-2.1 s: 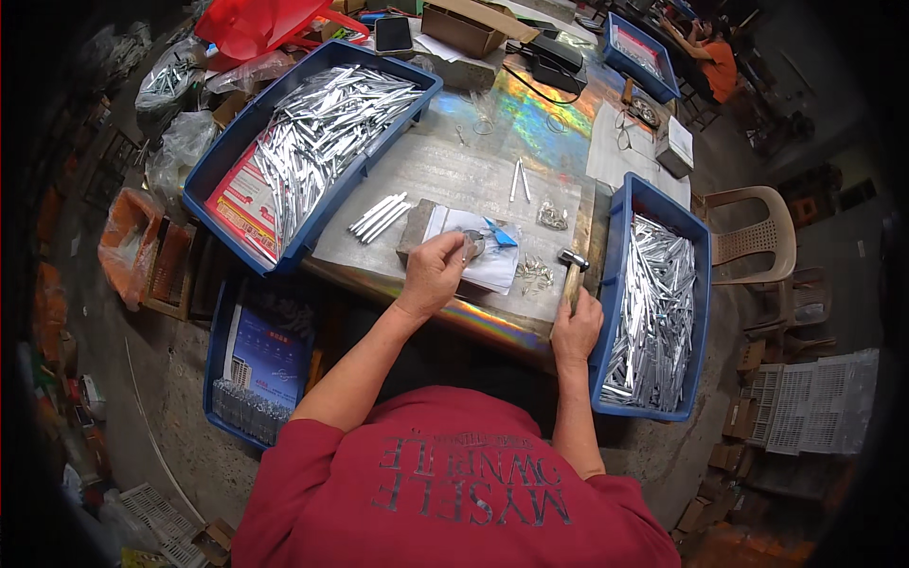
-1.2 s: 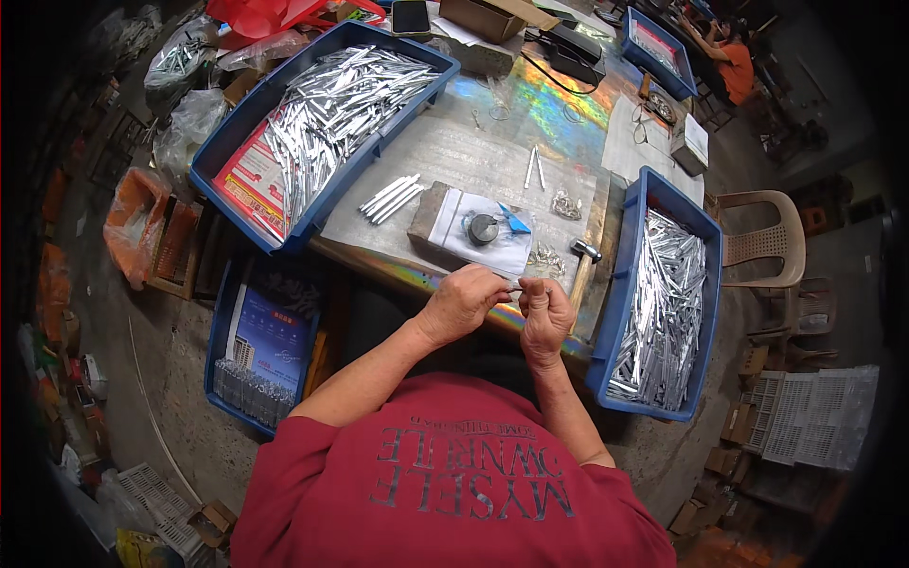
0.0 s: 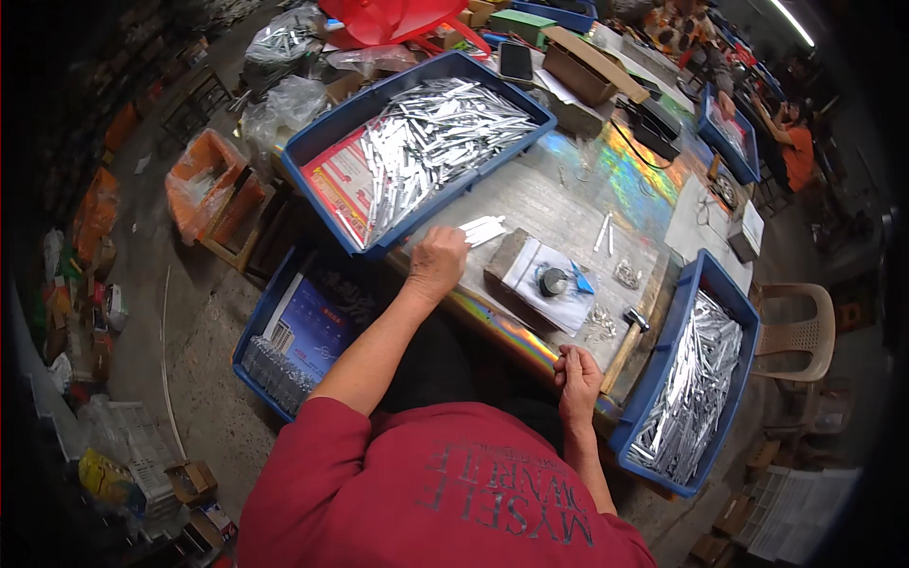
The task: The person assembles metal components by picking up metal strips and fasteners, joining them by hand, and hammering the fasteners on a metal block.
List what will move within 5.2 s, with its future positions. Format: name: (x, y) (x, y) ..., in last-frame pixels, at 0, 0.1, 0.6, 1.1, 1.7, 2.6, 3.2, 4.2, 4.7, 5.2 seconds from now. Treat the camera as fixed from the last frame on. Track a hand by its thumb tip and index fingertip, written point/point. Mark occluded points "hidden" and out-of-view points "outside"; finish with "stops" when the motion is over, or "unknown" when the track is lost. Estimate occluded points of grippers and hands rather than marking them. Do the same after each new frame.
silver metal strip piece: hidden hidden hidden (389, 175) (515, 318) (526, 321) (531, 327) stops
left hand: (463, 242)/(458, 242) (459, 235)/(454, 234) (369, 207)/(368, 200) (397, 184)/(392, 178) (517, 287)/(518, 281) (537, 326)/(536, 330) (538, 330)/(538, 334) (545, 322)/(544, 325) (542, 324)/(542, 327) (545, 331)/(544, 330)

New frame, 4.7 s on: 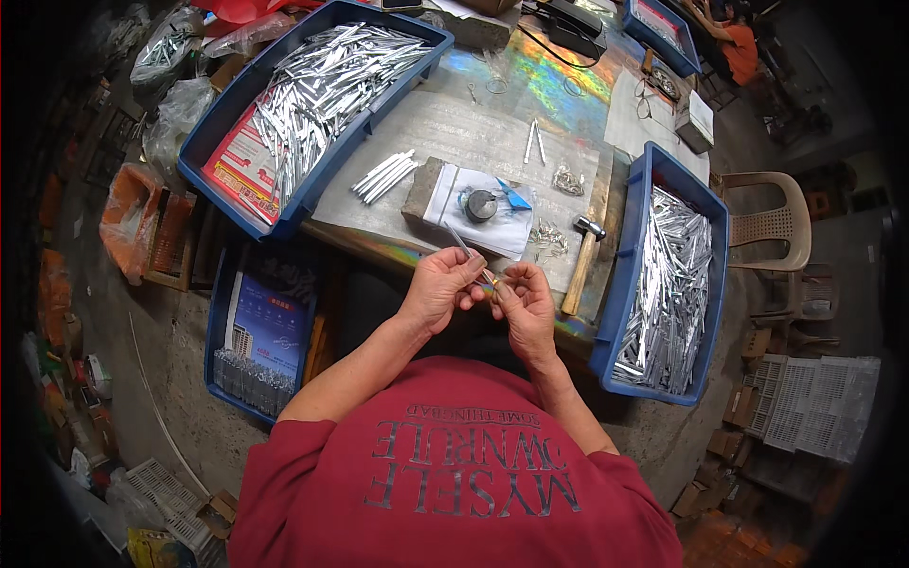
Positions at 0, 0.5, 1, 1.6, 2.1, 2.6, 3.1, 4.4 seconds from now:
wooden-handled hammer: (582, 263) (582, 263) (582, 263) (582, 263) (582, 263) (582, 263) (582, 263) (578, 243)
silver metal strip piece: (470, 256) (469, 258) (470, 256) (457, 184) (458, 182) (491, 198) (489, 198) (500, 224)
left hand: (479, 257)/(481, 259) (482, 263)/(483, 262) (483, 262)/(486, 262) (474, 194)/(474, 195) (474, 190)/(474, 191) (489, 201)/(488, 197) (489, 205)/(487, 200) (494, 208)/(492, 203)
right hand: (503, 282)/(509, 268) (500, 282)/(511, 267) (501, 278)/(512, 264) (517, 277)/(517, 260) (519, 281)/(517, 272) (539, 241)/(536, 231) (493, 197)/(496, 196) (570, 267)/(581, 243)

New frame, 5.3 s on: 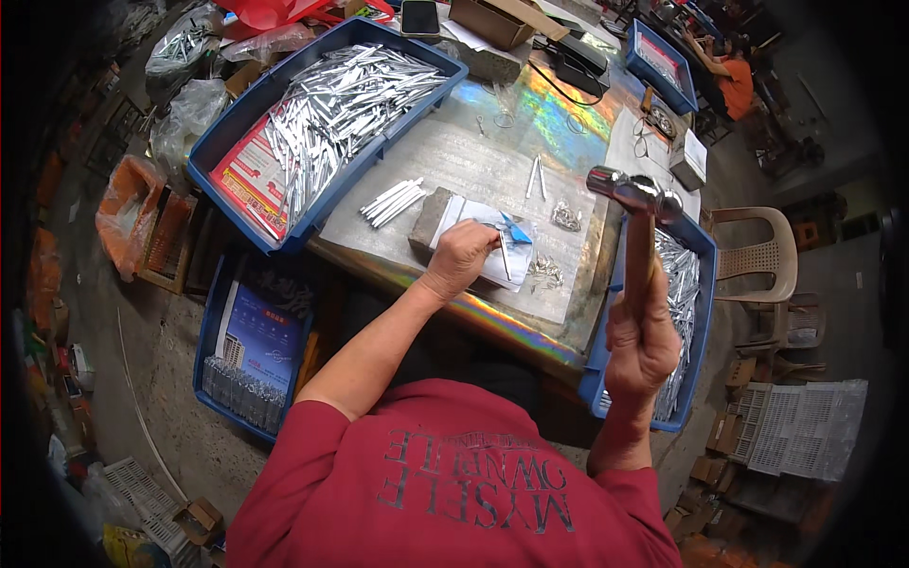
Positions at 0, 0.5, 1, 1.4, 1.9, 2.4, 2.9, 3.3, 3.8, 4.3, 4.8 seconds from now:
wooden-handled hammer: (639, 256) (587, 274) (578, 289) stops
silver metal strip piece: (503, 254) (504, 253) (487, 236) (498, 286) (506, 302) (508, 303) (496, 296) (393, 213) (401, 197) hidden hidden
left hand: (496, 241)/(497, 238) (499, 241)/(497, 238) (484, 227)/(483, 224) (490, 278)/(487, 273) (497, 304)/(496, 298) (497, 306)/(494, 301) (483, 295)/(480, 292) (394, 223)/(392, 221) (379, 211)/(380, 211) (309, 176)/(303, 170) (269, 218)/(273, 208)
right hand: (601, 299)/(626, 254) (575, 294)/(588, 268) (574, 299)/(574, 291) (525, 304)/(542, 281) (510, 303)/(515, 297) (532, 290)/(519, 298) (531, 285)/(512, 286) (539, 295)/(525, 289) (528, 302)/(514, 299) stops

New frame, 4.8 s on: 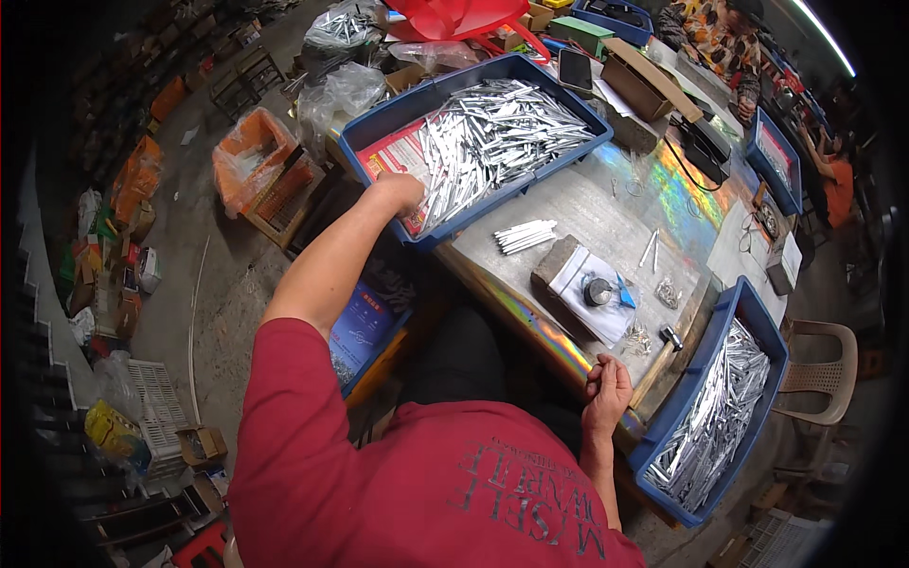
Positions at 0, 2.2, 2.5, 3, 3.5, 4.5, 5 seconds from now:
left hand: (401, 212)/(406, 205) (547, 340)/(553, 332) (556, 354)/(567, 345) (579, 337)/(577, 336) (569, 324)/(566, 335) (564, 332)/(563, 340) (568, 333)/(565, 342)
right hand: (614, 360)/(601, 356) (577, 349)/(564, 362) (577, 355)/(565, 364) (580, 360)/(570, 362) (629, 358)/(628, 355) stops

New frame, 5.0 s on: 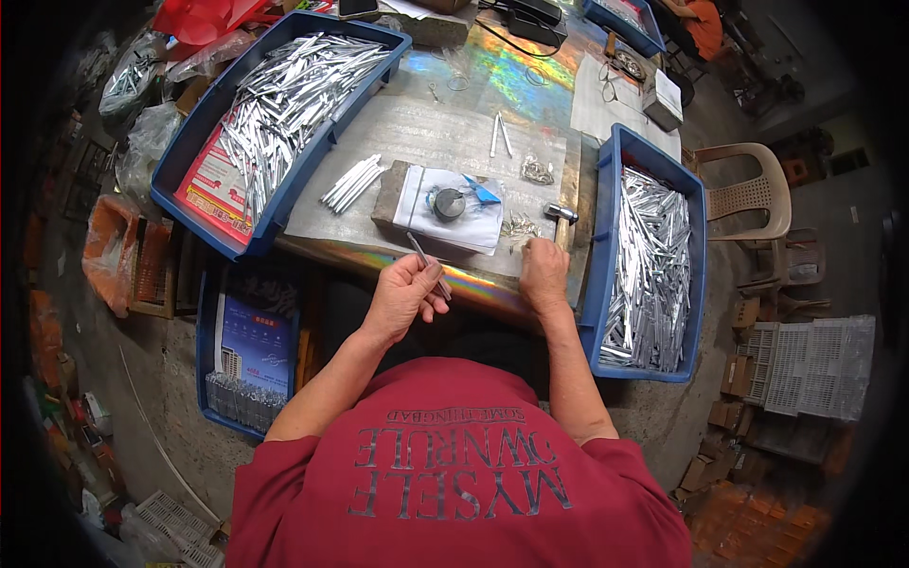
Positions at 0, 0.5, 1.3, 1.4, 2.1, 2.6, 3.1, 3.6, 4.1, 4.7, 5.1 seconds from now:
silver metal strip piece: (428, 264) (440, 262) (439, 266) (439, 266) (439, 266) (439, 267) (439, 268) (430, 260) (431, 259) (414, 191) (426, 184)
left hand: (438, 263)/(442, 272) (448, 261)/(455, 273) (440, 257)/(444, 271) (441, 258)/(445, 271) (445, 262)/(448, 272) (446, 264)/(449, 275) (447, 265)/(450, 278) (442, 262)/(448, 268) (445, 262)/(450, 267) (434, 199)/(437, 207) (443, 187)/(444, 194)
right hand: (529, 251)/(532, 249) (503, 269)/(502, 260) (467, 289)/(473, 272) (467, 291)/(473, 273) (466, 292)/(474, 270) (465, 291)/(472, 270) (465, 291)/(472, 272) (473, 280)/(468, 273) (466, 283)/(464, 294) (484, 273)/(470, 276) (484, 279)/(473, 285)

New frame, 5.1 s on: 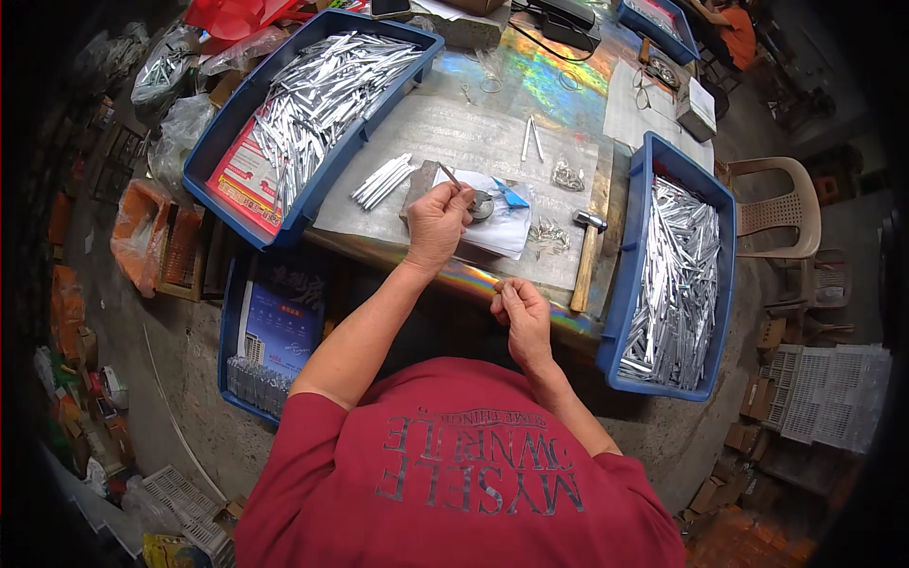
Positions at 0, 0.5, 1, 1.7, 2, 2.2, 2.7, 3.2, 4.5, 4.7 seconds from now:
wooden-handled hammer: (585, 258) (585, 258) (585, 258) (585, 258) (585, 258) (585, 253) (558, 245) (536, 237) (590, 249) (590, 237)
silver metal strip piece: (456, 185) (472, 186) (476, 189) (489, 209) (491, 224) (492, 223) (495, 226) (498, 224) (472, 202) (476, 216)
left hand: (473, 189)/(473, 195) (479, 193)/(476, 196) (489, 205)/(484, 202) (485, 204)/(485, 199) (486, 207)/(486, 202) (488, 208)/(487, 202) (489, 208)/(488, 204) (490, 209)/(491, 204) (482, 194)/(480, 201) (487, 208)/(486, 217)
right hand: (509, 283)/(498, 288) (519, 275)/(508, 277) (486, 188)/(490, 176) (489, 231)/(493, 213) (561, 250)/(572, 231) (578, 267)/(596, 250) (556, 272)/(571, 240) (564, 262)/(576, 217) (590, 259)/(600, 244) (566, 261)/(581, 240)

